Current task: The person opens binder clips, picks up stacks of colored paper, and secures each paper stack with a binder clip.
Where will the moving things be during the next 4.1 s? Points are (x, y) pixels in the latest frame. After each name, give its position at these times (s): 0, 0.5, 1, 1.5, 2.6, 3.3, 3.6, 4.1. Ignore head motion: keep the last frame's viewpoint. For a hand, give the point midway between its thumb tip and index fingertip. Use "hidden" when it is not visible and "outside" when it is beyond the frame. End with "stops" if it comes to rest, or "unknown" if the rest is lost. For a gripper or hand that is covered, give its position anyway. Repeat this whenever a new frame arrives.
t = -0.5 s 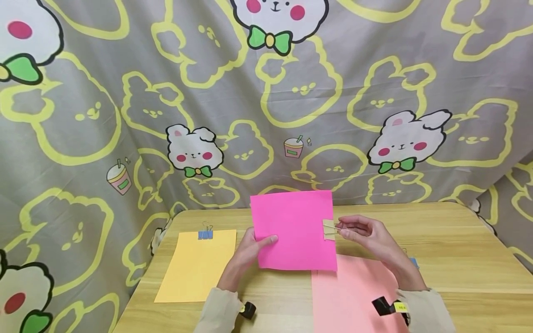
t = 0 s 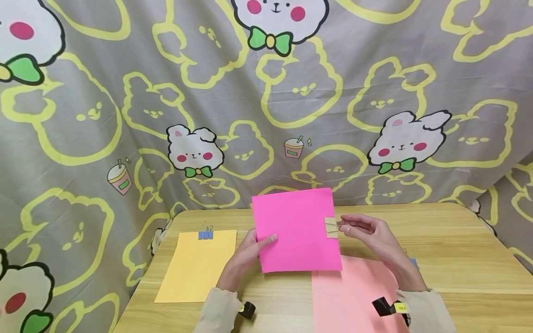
hot pink paper stack: (297, 230) (307, 260) (306, 277) (298, 282) (276, 252) (273, 252) (272, 254) (271, 256)
pale yellow binder clip: (331, 228) (332, 240) (323, 248) (315, 251) (277, 220) (273, 222) stops
left hand: (278, 235) (271, 239) (283, 253) (285, 245) (252, 230) (247, 232) stops
right hand: (344, 225) (343, 231) (331, 237) (324, 240) (399, 246) (404, 256) (406, 257) (409, 255)

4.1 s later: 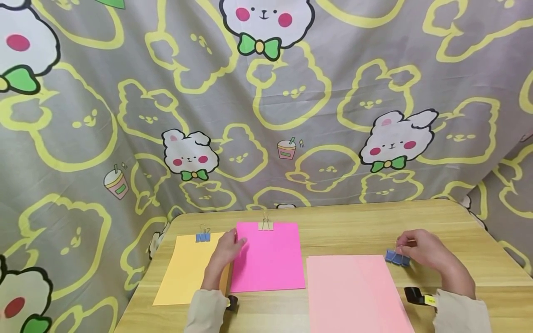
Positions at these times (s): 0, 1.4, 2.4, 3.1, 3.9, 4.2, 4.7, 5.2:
salmon pink paper stack: (353, 294) (353, 294) (357, 295) (357, 295) (361, 298) (360, 298) (340, 280) (334, 269)
blue binder clip: (397, 258) (400, 251) (400, 247) (398, 247) (403, 247) stops
left hand: (240, 236) (333, 258) (342, 281) (341, 282) (342, 281) (337, 277) (317, 257) (315, 242)
right hand: (400, 251) (400, 245) (404, 244) (403, 244) (408, 244) stops

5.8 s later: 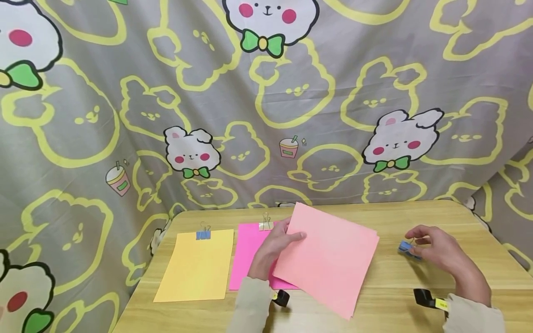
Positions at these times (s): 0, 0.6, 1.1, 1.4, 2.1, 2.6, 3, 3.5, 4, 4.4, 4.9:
salmon pink paper stack: (326, 258) (311, 224) (306, 224) (305, 221) (304, 218) (306, 225) (307, 225) (309, 227) stops
blue binder clip: (406, 248) (403, 246) (402, 245) (401, 245) (400, 245) (398, 245) (398, 237) (388, 227) (378, 224) (369, 222) (365, 221)
left hand: (307, 229) (288, 217) (286, 221) stops
right hand: (412, 245) (409, 244) (408, 241) (407, 240) (407, 239) (407, 239) (407, 234) (398, 226) (392, 223) (384, 222) (380, 221)

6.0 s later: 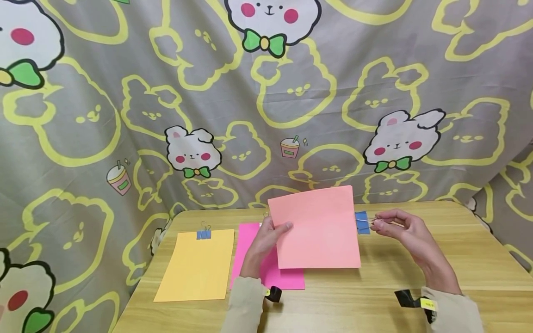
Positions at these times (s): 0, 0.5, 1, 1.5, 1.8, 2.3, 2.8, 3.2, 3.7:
salmon pink paper stack: (316, 228) (321, 230) (322, 228) (322, 228) (323, 229) (327, 229) (335, 238) (348, 247) (358, 252)
left hand: (293, 221) (298, 223) (300, 222) (301, 223) (301, 224) (301, 225) (296, 224) (305, 240) (319, 273)
right hand: (378, 222) (375, 223) (373, 222) (373, 222) (372, 221) (375, 215) (377, 214) (381, 213) (366, 202)

